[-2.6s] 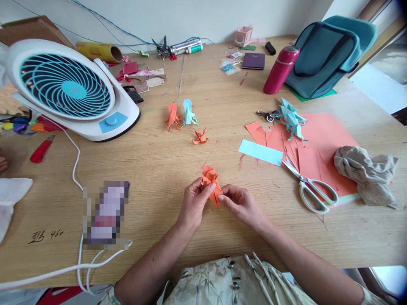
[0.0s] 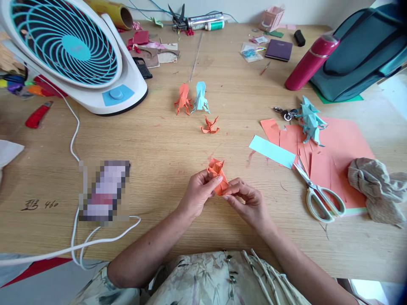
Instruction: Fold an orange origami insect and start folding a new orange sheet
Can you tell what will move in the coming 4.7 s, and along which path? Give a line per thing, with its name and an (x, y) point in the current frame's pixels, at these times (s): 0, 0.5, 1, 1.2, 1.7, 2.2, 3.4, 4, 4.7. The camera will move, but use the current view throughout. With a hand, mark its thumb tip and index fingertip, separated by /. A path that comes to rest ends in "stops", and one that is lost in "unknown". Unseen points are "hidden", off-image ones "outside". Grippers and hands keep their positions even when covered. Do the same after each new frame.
orange origami insect: (218, 175) (220, 177) (225, 190) (224, 198) (220, 196) (219, 194) (219, 192) (219, 191) (218, 188)
left hand: (224, 176)/(216, 185) (228, 178)/(221, 184) (229, 193)/(223, 196) (222, 200)/(216, 205) (212, 204)/(218, 207) (214, 212)/(218, 212) (214, 208)/(217, 210) (208, 222)/(222, 208) (208, 225)/(223, 206)
right hand: (224, 196)/(224, 198) (225, 198)/(223, 194) (233, 210)/(226, 205) (240, 214)/(227, 208) (231, 214)/(220, 209) (223, 216)/(222, 213) (222, 207)/(222, 208) (233, 217)/(219, 209) (228, 225)/(220, 213)

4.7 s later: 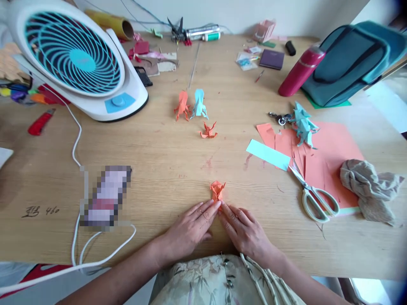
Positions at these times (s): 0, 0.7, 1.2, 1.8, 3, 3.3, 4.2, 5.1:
orange origami insect: (218, 191) (216, 190) (218, 198) (223, 194) (229, 177) (227, 177) (224, 179) (226, 182)
left hand: (209, 227)/(222, 208) (214, 240)/(221, 208) (209, 223)/(219, 210) (218, 194)/(216, 196) (229, 179)/(224, 182) (227, 178)/(224, 182) (223, 182)/(213, 184) (224, 187)/(219, 181)
right hand: (228, 226)/(219, 215) (226, 226)/(218, 214) (231, 205)/(226, 203) (227, 200)/(223, 203) (227, 180)/(231, 184) (228, 180)/(226, 183) (227, 183)/(225, 186) (233, 187)/(232, 189)

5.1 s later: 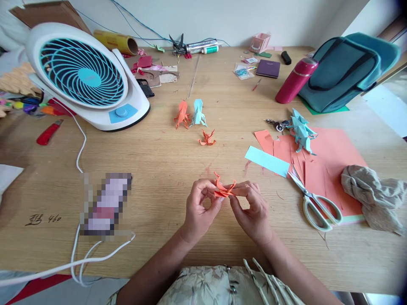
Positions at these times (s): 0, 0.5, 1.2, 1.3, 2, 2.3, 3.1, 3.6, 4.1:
left hand: (222, 196)/(216, 190) (223, 199)/(224, 200) (222, 195)/(222, 195) (223, 197)/(221, 191) (220, 201)/(224, 200) (222, 204)/(226, 203) (222, 198)/(223, 199) (224, 198)/(218, 189) (223, 197)/(217, 188)
right hand: (231, 196)/(230, 197) (234, 194)/(231, 196) (238, 190)/(236, 193) (239, 189)/(237, 192) (234, 198)/(231, 200) (231, 201)/(232, 202) (229, 198)/(235, 197) (228, 199)/(234, 199) (227, 201)/(232, 199)

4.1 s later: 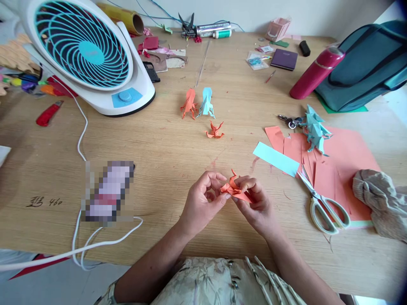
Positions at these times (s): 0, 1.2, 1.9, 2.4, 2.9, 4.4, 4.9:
left hand: (231, 193)/(225, 183) (227, 193)/(223, 182) (223, 188)/(225, 191) (230, 193)/(229, 196) (230, 192)/(229, 195) (228, 188)/(227, 190) (225, 186)/(228, 191)
right hand: (234, 197)/(240, 196) (232, 196)/(236, 195) (232, 194)/(234, 193) (229, 197)/(232, 194) (231, 197)/(232, 195) (233, 192)/(238, 191) (234, 192)/(237, 191)

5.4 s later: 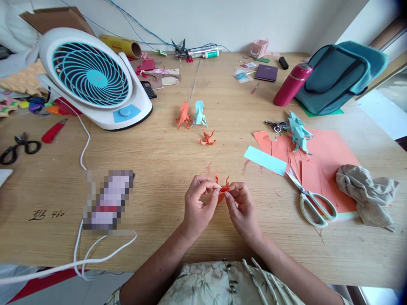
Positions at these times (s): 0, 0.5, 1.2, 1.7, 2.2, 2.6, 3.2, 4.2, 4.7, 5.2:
left hand: (217, 189)/(221, 191) (220, 189)/(224, 193) (219, 194)/(220, 195) (220, 198)/(226, 193) (223, 196)/(227, 194) (223, 192)/(223, 193) (217, 184)/(213, 184) (219, 186)/(217, 184) (220, 189)/(219, 189) (221, 188)/(219, 189)

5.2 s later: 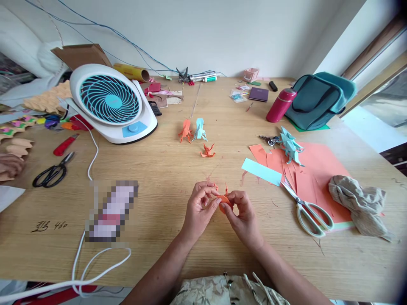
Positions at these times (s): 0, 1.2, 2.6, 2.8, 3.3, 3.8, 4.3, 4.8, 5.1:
left hand: (220, 197)/(218, 198) (220, 198)/(219, 200) (220, 198)/(221, 198) (221, 200)/(221, 200) (219, 198)/(218, 199) (218, 197)/(223, 188) (222, 206)/(229, 199) (222, 205)/(223, 200) (222, 204)/(222, 201)

